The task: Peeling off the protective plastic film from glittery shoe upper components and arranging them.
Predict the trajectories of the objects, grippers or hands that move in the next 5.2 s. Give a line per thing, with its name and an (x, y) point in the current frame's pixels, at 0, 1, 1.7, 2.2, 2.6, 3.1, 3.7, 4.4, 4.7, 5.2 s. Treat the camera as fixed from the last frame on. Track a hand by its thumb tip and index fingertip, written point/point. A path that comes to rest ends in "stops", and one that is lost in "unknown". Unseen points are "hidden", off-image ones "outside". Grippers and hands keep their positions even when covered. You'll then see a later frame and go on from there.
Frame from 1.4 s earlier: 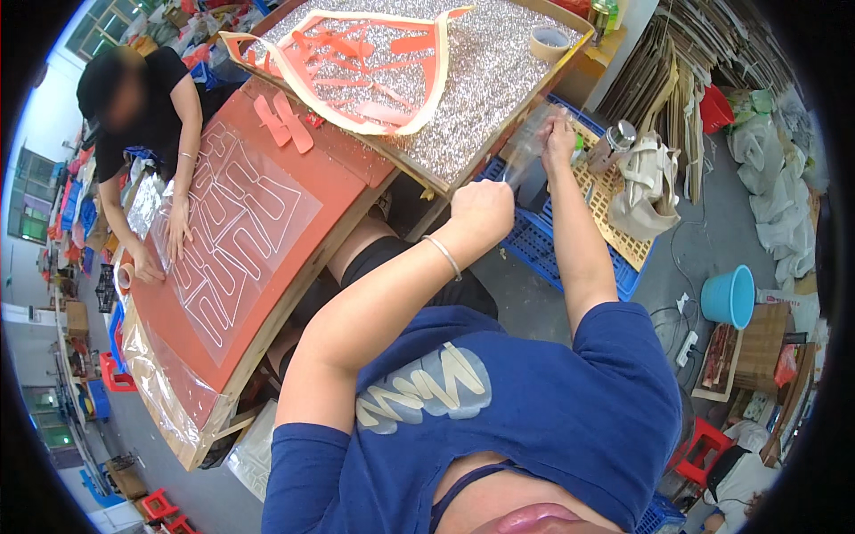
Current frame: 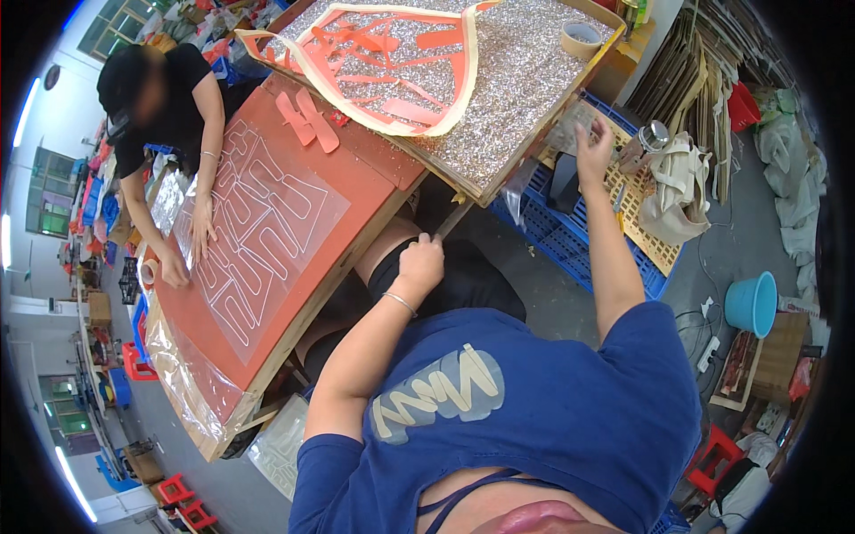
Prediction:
narrow clear plastic film strip: hidden hidden hidden hidden hidden (257, 366) (277, 368) (215, 337) (194, 304) (190, 308)
left hand: (441, 255)/(437, 238) (422, 271)/(423, 265) (367, 326)/(367, 321) (212, 343)/(196, 339) (225, 313)/(223, 308) (260, 354)/(250, 347) (295, 399)/(299, 392) (228, 370)/(223, 368) (203, 329)/(200, 325) (212, 320)/(214, 325)
right hand: (578, 125)/(595, 120) (505, 231)/(522, 192) (418, 275)/(399, 272) (232, 319)/(210, 308) (209, 339)/(197, 333) (270, 374)/(259, 381) (242, 324)/(247, 324) (187, 300)/(192, 297) (175, 283)/(182, 273) (176, 261)/(182, 247)

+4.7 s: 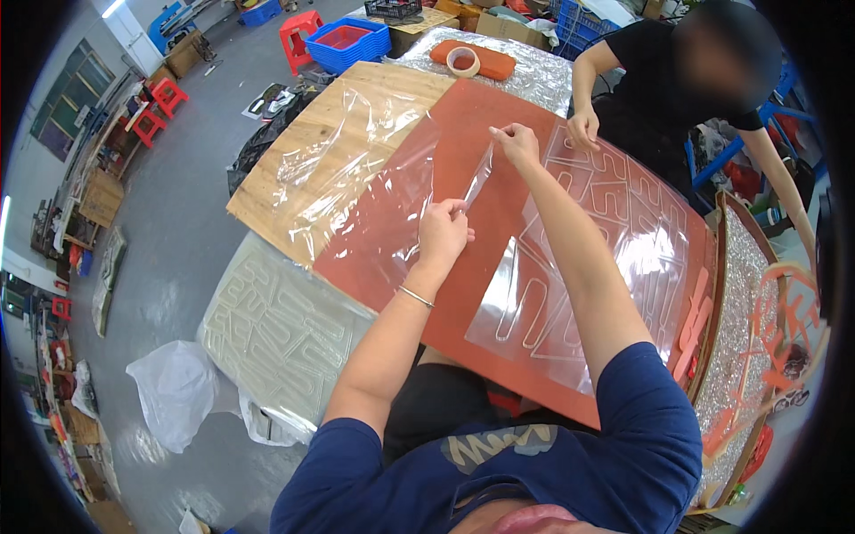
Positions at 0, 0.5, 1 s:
narrow clear plastic film strip: (478, 178) (473, 173) (465, 190)
left hand: (459, 214)/(462, 204) (472, 223)/(460, 220) (453, 257)/(448, 244)
right hand: (489, 129)/(500, 136) (502, 114)/(518, 118) (472, 290)/(467, 264)

